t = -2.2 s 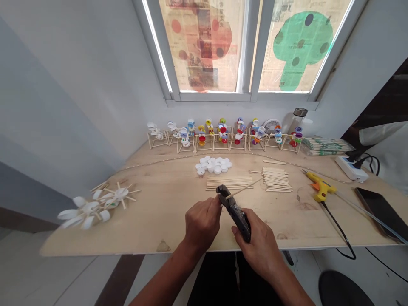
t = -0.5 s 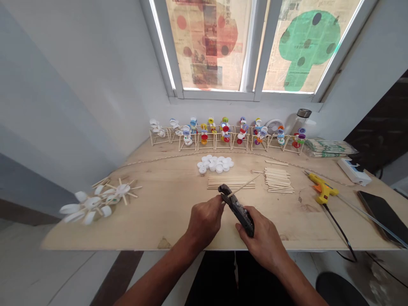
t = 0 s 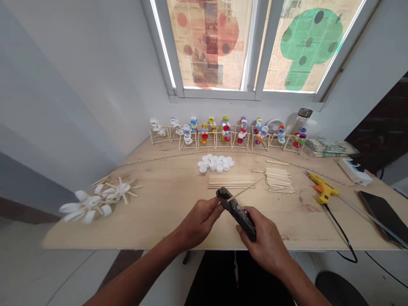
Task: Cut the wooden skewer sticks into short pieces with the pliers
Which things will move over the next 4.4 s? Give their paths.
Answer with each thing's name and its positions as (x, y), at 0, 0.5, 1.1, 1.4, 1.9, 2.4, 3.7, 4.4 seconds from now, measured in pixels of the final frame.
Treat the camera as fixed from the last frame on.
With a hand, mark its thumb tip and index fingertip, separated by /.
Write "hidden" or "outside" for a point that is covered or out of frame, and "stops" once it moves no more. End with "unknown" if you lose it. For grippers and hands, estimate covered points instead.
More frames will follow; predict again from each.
wooden skewer stick: (240, 193) (240, 195) (240, 194) (238, 192) (235, 191) (236, 194) (231, 194) (231, 192)
left hand: (225, 207)/(223, 218) (225, 208)/(220, 221) (225, 206)/(225, 218) (222, 204)/(222, 208) (218, 204)/(224, 200) (221, 207)/(220, 216) (220, 205)/(214, 219) (222, 202)/(216, 218)
right hand: (242, 230)/(239, 216) (242, 230)/(238, 219) (240, 228)/(241, 227) (238, 224)/(242, 226) stops

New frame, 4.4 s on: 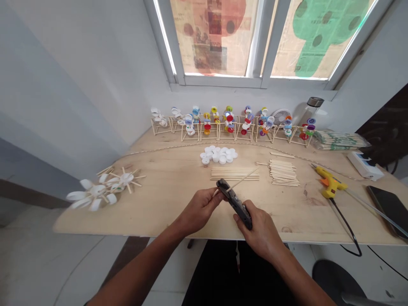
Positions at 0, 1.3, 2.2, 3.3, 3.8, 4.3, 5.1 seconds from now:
black cutting pliers: (235, 202) (234, 195) (233, 194) (237, 189) (261, 190) (262, 189) (267, 191)
wooden skewer stick: (235, 184) (230, 178) (228, 177) (214, 178) hidden hidden hidden
left hand: (226, 194)/(219, 210) (224, 186)/(225, 194) (221, 186)/(223, 193) (219, 179)/(220, 183) (244, 154)/(240, 153) (249, 156)/(246, 152) (231, 188)/(232, 187)
right hand: (239, 217)/(242, 217) (236, 209)/(241, 214) (235, 207)/(239, 211) (238, 203)/(243, 210) (254, 194)/(252, 203) (255, 192)/(251, 201) (259, 195)/(255, 201)

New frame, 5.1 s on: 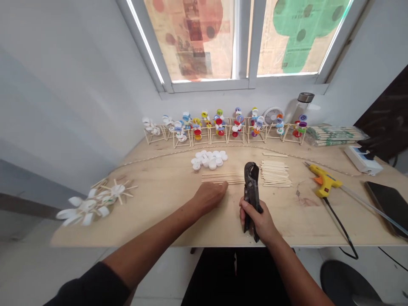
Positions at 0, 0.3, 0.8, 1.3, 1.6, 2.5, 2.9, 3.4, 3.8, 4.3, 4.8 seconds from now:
black cutting pliers: (252, 196) (252, 197) (251, 196) (251, 197) (251, 196) (275, 204) (307, 222) (268, 201) (239, 194) (238, 199) (248, 209)
wooden skewer stick: hidden hidden (220, 193) (219, 194) (219, 198) (239, 185) hidden hidden hidden hidden hidden
wooden skewer stick: hidden hidden hidden hidden hidden hidden hidden (226, 184) (226, 184) (223, 188) (199, 162)
left hand: (220, 193)/(222, 192) (220, 195)/(221, 197) (220, 197)/(216, 200) (213, 194)/(212, 190) (212, 198)/(211, 199) (231, 193)/(231, 193) (273, 179)/(275, 178) (225, 186)/(223, 189) (206, 189)/(207, 190) (205, 193)/(209, 193) (198, 183)/(202, 187)
right hand: (243, 201)/(241, 207) (243, 203)/(241, 207) (243, 203)/(240, 207) (243, 203)/(240, 207) (242, 203)/(240, 207) (262, 211)/(258, 212) (292, 225)/(284, 223) (258, 205)/(254, 205) (229, 199)/(229, 198) (228, 202)/(229, 200) (235, 216)/(234, 211)

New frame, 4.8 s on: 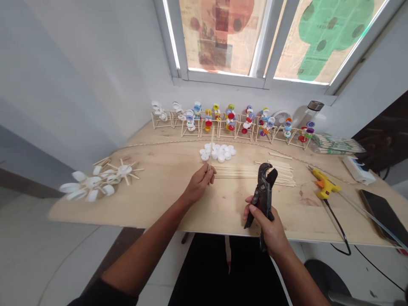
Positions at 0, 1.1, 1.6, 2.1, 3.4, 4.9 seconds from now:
black cutting pliers: (263, 200) (261, 202) (260, 196) (245, 182) (264, 193) (248, 206)
wooden skewer stick: (211, 153) (209, 166) (222, 171) (245, 183) (219, 171) (234, 195)
left hand: (213, 172)/(215, 176) (217, 186)/(218, 187) (228, 195)/(228, 193) (239, 207)/(238, 214) (223, 189)/(223, 188) (225, 205)/(218, 216)
right hand: (251, 205)/(248, 201) (250, 208)/(247, 204) (247, 205)/(246, 200) (239, 200)/(239, 195) (251, 205)/(251, 199) (246, 224)/(243, 216)

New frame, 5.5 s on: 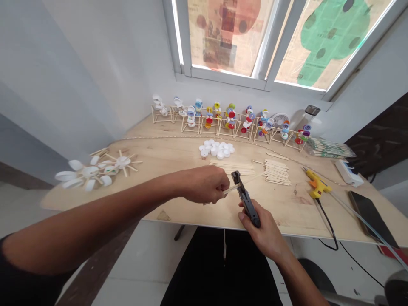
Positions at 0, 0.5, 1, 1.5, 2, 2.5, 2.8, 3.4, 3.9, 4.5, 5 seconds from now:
black cutting pliers: (246, 199) (246, 198) (246, 198) (246, 197) (247, 196) (248, 195) (249, 194) (248, 194) (246, 194) (244, 195) (242, 192)
wooden skewer stick: (231, 190) (233, 187) (233, 186) (233, 185) (234, 184) (235, 183) (236, 182) (236, 182) (235, 181) (233, 181) (235, 177)
left hand: (219, 196)/(218, 204) (220, 197)/(219, 201) (221, 196)/(220, 200) (222, 194)/(219, 199) (225, 192)/(219, 195) (226, 189)/(221, 194) (228, 189)/(223, 194) (233, 187)/(226, 194) (230, 188)/(226, 193) (229, 187)/(224, 192) (226, 180)/(222, 187)
right hand: (242, 214)/(239, 208) (241, 213)/(239, 209) (241, 213)/(241, 215) (241, 212)/(243, 218) (241, 209)/(244, 216) (242, 207)/(245, 213) (242, 206)/(244, 213) (242, 207)/(244, 213) (240, 207)/(243, 213) (238, 206)/(240, 213) (237, 204)/(239, 211)

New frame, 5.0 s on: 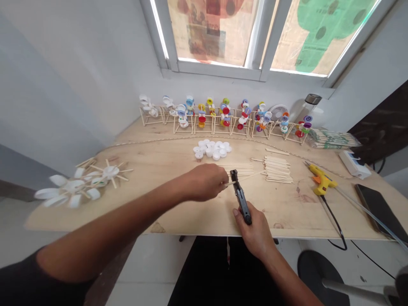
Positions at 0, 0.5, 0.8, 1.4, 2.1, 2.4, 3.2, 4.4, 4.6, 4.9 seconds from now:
black cutting pliers: (240, 196) (244, 200) (242, 199) (244, 201) (246, 203) (245, 201) (245, 203) (243, 204) (242, 204) (241, 200)
wooden skewer stick: (232, 183) (236, 184) (236, 182) (238, 183) (238, 186) (238, 185) (240, 187) (240, 190) (240, 190) (239, 185)
left hand: (222, 187)/(217, 194) (228, 191)/(231, 187) (229, 188)/(232, 182) (230, 187)/(232, 183) (232, 192)/(230, 194) (231, 192)/(231, 192) (230, 193)/(236, 187) (225, 196)/(233, 191) (225, 195)/(234, 189) (225, 190)/(233, 185)
right hand: (236, 211)/(239, 218) (238, 220)/(238, 218) (235, 221)/(234, 211) (234, 224)/(233, 213) (238, 225)/(235, 213) (239, 222)/(237, 210) (241, 220)/(240, 213) (242, 219)/(242, 211) (241, 218)/(242, 215) (239, 214)/(241, 214)

